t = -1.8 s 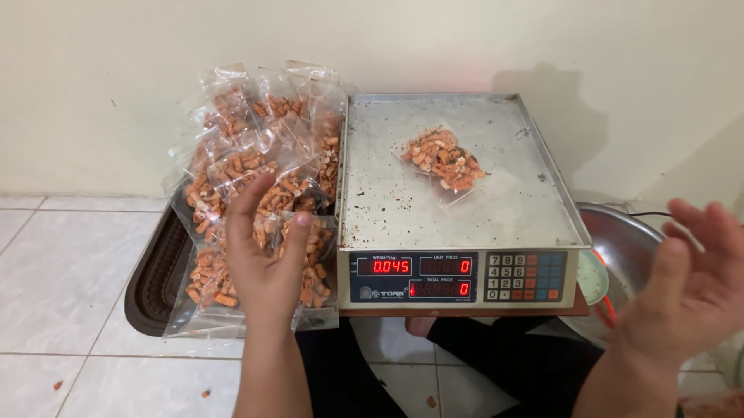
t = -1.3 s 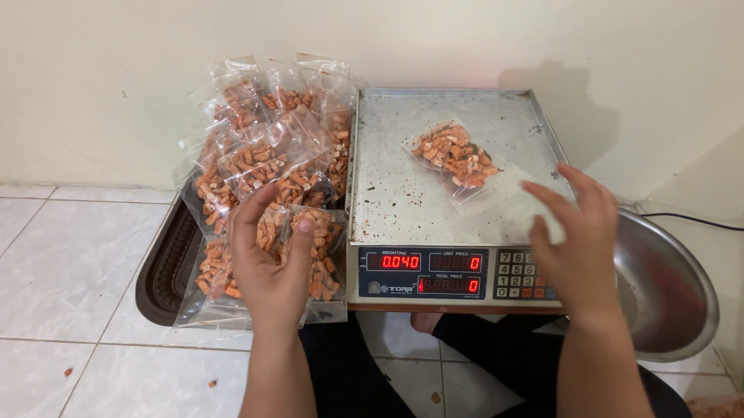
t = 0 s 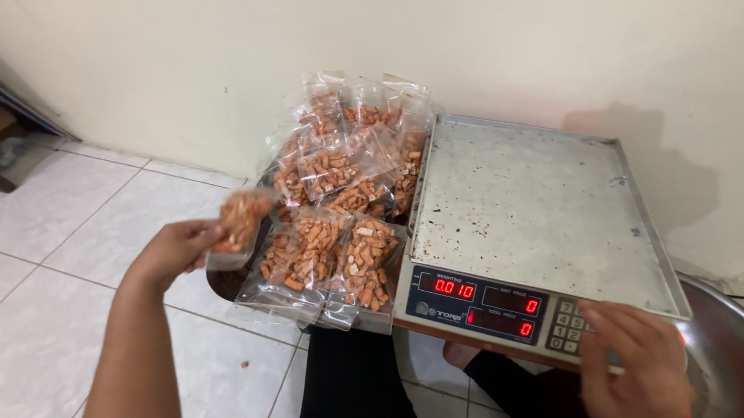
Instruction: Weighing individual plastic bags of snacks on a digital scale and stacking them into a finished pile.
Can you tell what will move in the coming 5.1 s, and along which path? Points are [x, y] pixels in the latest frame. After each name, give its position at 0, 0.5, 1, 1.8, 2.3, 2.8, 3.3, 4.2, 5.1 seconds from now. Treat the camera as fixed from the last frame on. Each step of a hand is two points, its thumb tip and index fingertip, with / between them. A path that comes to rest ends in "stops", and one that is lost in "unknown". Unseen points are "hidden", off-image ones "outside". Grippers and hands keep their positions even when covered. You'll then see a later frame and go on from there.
clear bag of orange snacks: [239, 226] [247, 235] [281, 240] stops
clear bag of orange snacks: [329, 171] [329, 171] [329, 171] [291, 121] [522, 224] [577, 276] [604, 191] [543, 196] [551, 211]
left hand: [225, 230]/[229, 229] [252, 258]/[217, 229] [284, 158]/[257, 155] [252, 85]/[246, 81] [507, 171]/[507, 145] [600, 239]/[591, 205] [616, 173]/[616, 167] [412, 215]/[389, 176] [461, 240]/[449, 203]
right hand: [589, 329]/[584, 312] [604, 321]/[600, 304] [665, 336]/[659, 319] [626, 323]/[623, 301] [547, 248]/[584, 180] [637, 242]/[634, 239] [633, 173]/[630, 177] [714, 288]/outside [584, 216]/[573, 210]

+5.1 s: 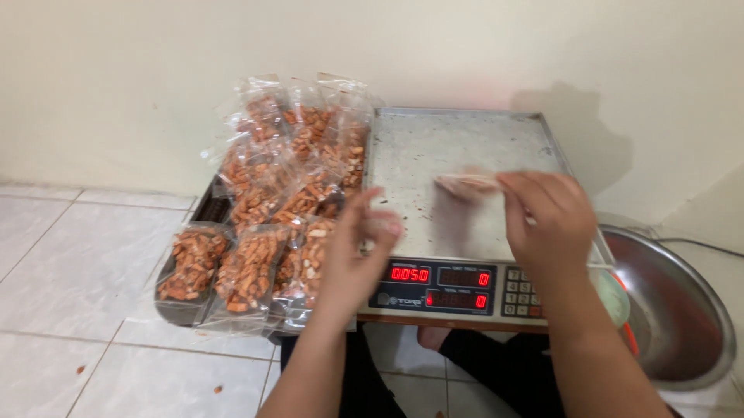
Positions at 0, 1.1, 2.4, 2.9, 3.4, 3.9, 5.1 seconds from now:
clear bag of orange snacks: [467, 186] [211, 241] [200, 249] stops
clear bag of orange snacks: hidden [257, 169] [304, 125] [441, 173] [477, 163] [473, 171] [468, 166]
left hand: [395, 226]/[383, 191] [205, 273]/[191, 261] [342, 142]/[289, 80] [461, 98]/[436, 84] [467, 210]/[480, 196] [481, 150]/[481, 97] [468, 228]/[486, 200]
right hand: [506, 187]/[495, 182] [548, 276]/[549, 261] [565, 290]/[566, 276] [576, 307]/[576, 291] [600, 308]/[597, 294] [600, 301]/[603, 287] [596, 300]/[596, 287]

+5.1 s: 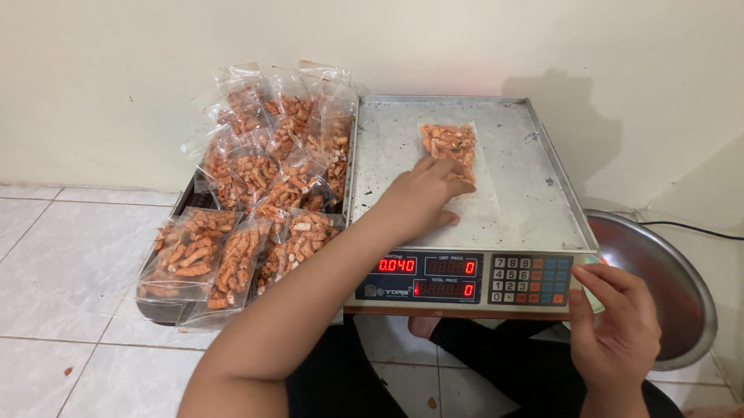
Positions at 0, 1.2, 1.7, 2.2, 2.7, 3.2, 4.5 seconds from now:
clear bag of orange snacks: [451, 154] [211, 227] [208, 226] stops
clear bag of orange snacks: [288, 188] [288, 188] [288, 188] [291, 165] [389, 133] [485, 118] [460, 162]
left hand: [452, 218]/[470, 189] [170, 274]/[185, 270] [288, 189]/[273, 157] [306, 191]/[276, 154] [410, 169]/[361, 66] [475, 125]/[468, 117] [353, 227]/[348, 204]
right hand: [579, 286]/[579, 273] [549, 269]/[548, 256] [568, 254]/[579, 230] [546, 231]/[548, 206] [448, 174]/[462, 122] [504, 117]/[498, 109] [622, 257]/[639, 234]

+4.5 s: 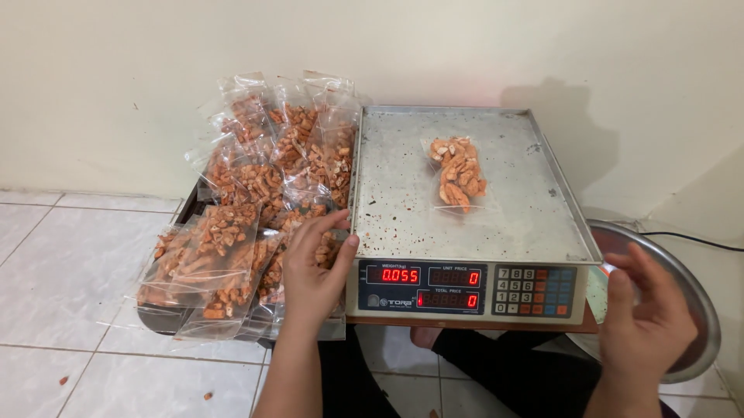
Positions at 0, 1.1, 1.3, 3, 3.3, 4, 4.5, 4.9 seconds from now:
clear bag of orange snacks: [458, 174] [451, 187] [412, 264] hidden hidden [277, 230] stops
clear bag of orange snacks: hidden hidden hidden hidden [297, 200] [281, 108] [424, 242] [502, 155]
left hand: [352, 238]/[347, 215] [353, 244]/[340, 204] [396, 274]/[349, 166] [298, 197]/[301, 189] [285, 167]/[286, 165] [240, 69]/[243, 74] [447, 137]/[445, 127] [519, 147]/[502, 128]
right hand: [619, 270]/[636, 247] [496, 166]/[488, 166] [459, 226]/[441, 221] [686, 311]/[697, 291] [681, 319]/[692, 292] [660, 314]/[665, 288] [531, 257]/[549, 183] [547, 135]/[548, 149]

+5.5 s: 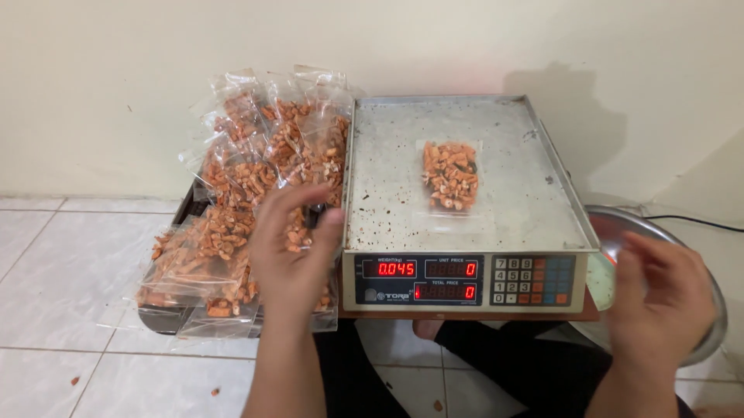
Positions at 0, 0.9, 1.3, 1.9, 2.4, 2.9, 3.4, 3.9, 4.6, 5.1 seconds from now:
clear bag of orange snacks: [451, 179] [451, 179] [451, 179] [452, 256] [260, 154] [229, 225] stops
clear bag of orange snacks: hidden hidden hidden hidden hidden [286, 172] [314, 154] [404, 226] [462, 175] [459, 173]
left hand: [339, 211]/[328, 194] [351, 234]/[348, 218] [347, 232]/[344, 215] [461, 244]/[454, 238] [233, 149]/[236, 141] [197, 296]/[241, 227] [319, 139]/[317, 134] [397, 144]/[412, 127] [436, 222]/[445, 215] [313, 238]/[306, 222]
right hand: [630, 247]/[632, 239] [518, 252]/[520, 233] [490, 233]/[476, 202] [510, 220]/[499, 218] [535, 245]/[540, 213] [617, 281]/[622, 253] [628, 277]/[636, 254] [556, 241]/[575, 189] [490, 223]/[483, 217] [659, 260]/[672, 237]

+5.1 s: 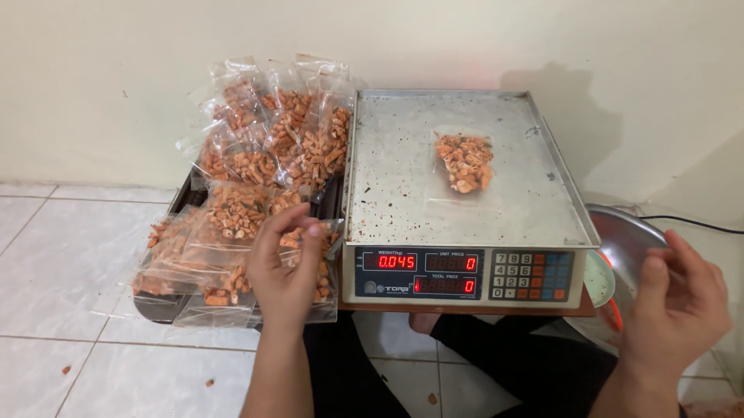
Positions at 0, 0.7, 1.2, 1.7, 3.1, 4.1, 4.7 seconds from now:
clear bag of orange snacks: [464, 165] [464, 165] [398, 274] [302, 211] [322, 198] stops
clear bag of orange snacks: hidden hidden hidden hidden [469, 257] [455, 159] [455, 159]
left hand: [314, 226]/[308, 210] [322, 231]/[310, 209] [377, 267]/[392, 262] [287, 221]/[293, 230] [432, 235]/[436, 237] [400, 222]/[388, 169] [316, 243]/[302, 218]
right hand: [658, 256]/[672, 233] [483, 217]/[473, 190] [458, 282]/[440, 257] [562, 278]/[594, 250] [540, 197]/[526, 196] [610, 239]/[612, 215] [660, 273]/[674, 249]

